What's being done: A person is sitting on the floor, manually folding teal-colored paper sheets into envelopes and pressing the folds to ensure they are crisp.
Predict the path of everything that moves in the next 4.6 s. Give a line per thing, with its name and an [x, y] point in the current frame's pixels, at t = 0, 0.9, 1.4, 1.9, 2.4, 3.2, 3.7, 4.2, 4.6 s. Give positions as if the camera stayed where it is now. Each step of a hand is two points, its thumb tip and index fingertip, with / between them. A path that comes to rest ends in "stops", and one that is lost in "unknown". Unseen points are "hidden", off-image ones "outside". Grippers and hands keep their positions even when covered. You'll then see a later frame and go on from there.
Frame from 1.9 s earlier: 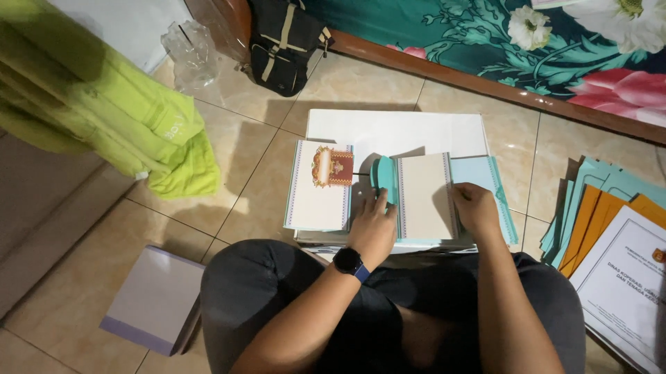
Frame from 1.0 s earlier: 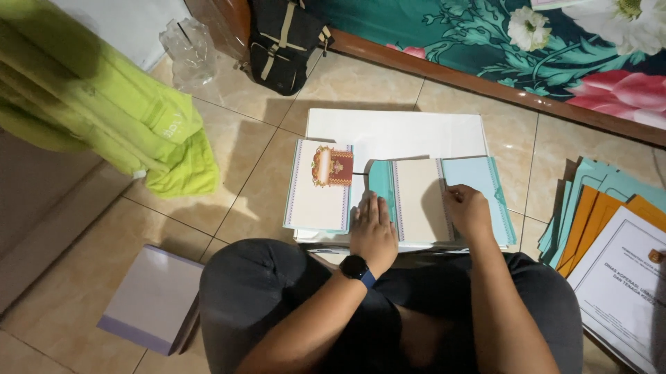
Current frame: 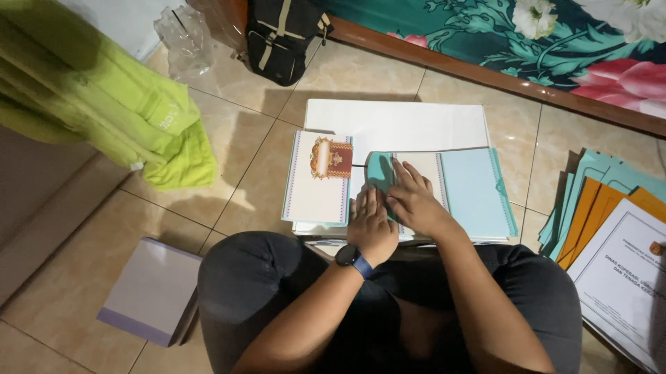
teal and cream paper sheet: [410, 191] [437, 195] [439, 193] [440, 195] [477, 178] stops
teal and cream paper sheet: [317, 178] [317, 178] [317, 178] [317, 178] [322, 178] [339, 164] [422, 179] [419, 189] [417, 189]
left hand: [388, 218]/[378, 191] [394, 219]/[392, 192] [395, 219]/[389, 193] [397, 217]/[388, 194] [311, 172]/[291, 162] [340, 186]/[329, 179] [414, 226]/[410, 209] [405, 224]/[409, 212] [397, 217]/[390, 209]
right hand: [389, 201]/[389, 198] [424, 178]/[437, 158] [443, 185]/[456, 162] [479, 184]/[509, 169] [363, 219]/[359, 193] [359, 217]/[348, 198] [450, 201]/[447, 192] [444, 201]/[451, 193] [443, 204]/[448, 195]

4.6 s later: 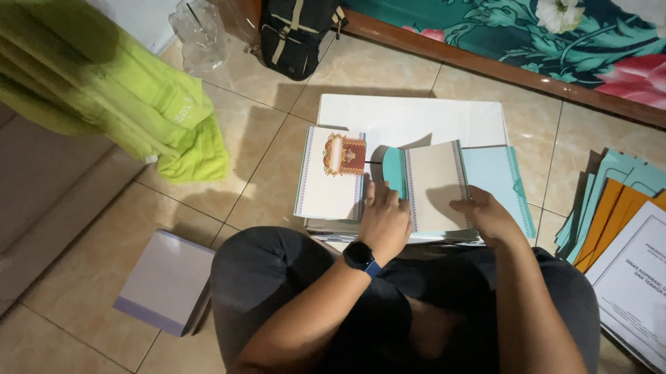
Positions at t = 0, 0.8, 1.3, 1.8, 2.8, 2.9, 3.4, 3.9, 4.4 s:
teal and cream paper sheet: [429, 187] [423, 192] [428, 191] [455, 192] stops
teal and cream paper sheet: [331, 173] [331, 173] [331, 173] [331, 173] [331, 173] [331, 173] [326, 177] [324, 157] [425, 163]
left hand: [409, 215]/[402, 207] [395, 214]/[390, 186] [396, 215]/[392, 187] [411, 213]/[404, 189] [410, 212]/[399, 186] [411, 215]/[402, 191] [311, 177]/[297, 179] [342, 173]/[335, 175] [405, 207]/[404, 197]
right hand: [456, 202]/[461, 194] [431, 209]/[423, 187] [418, 193]/[428, 189] [438, 195]/[445, 173] [491, 190]/[522, 169] [472, 193]/[487, 167] [360, 221]/[351, 192] [375, 207]/[362, 193] [466, 188]/[465, 170]

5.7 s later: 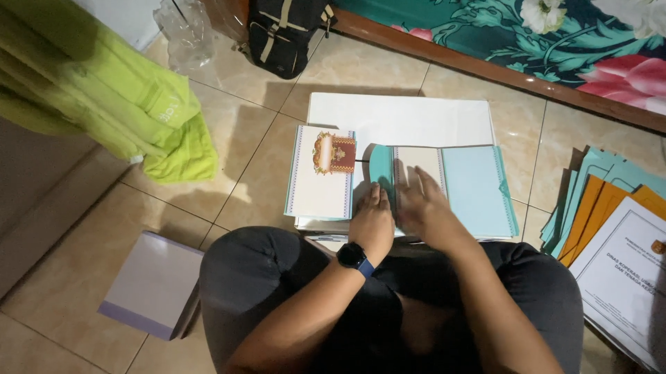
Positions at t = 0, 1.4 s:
teal and cream paper sheet: [410, 188] [436, 191]
left hand: [390, 217]/[381, 192] [416, 219]/[393, 201]
right hand: [407, 212]/[405, 176] [436, 203]/[443, 176]

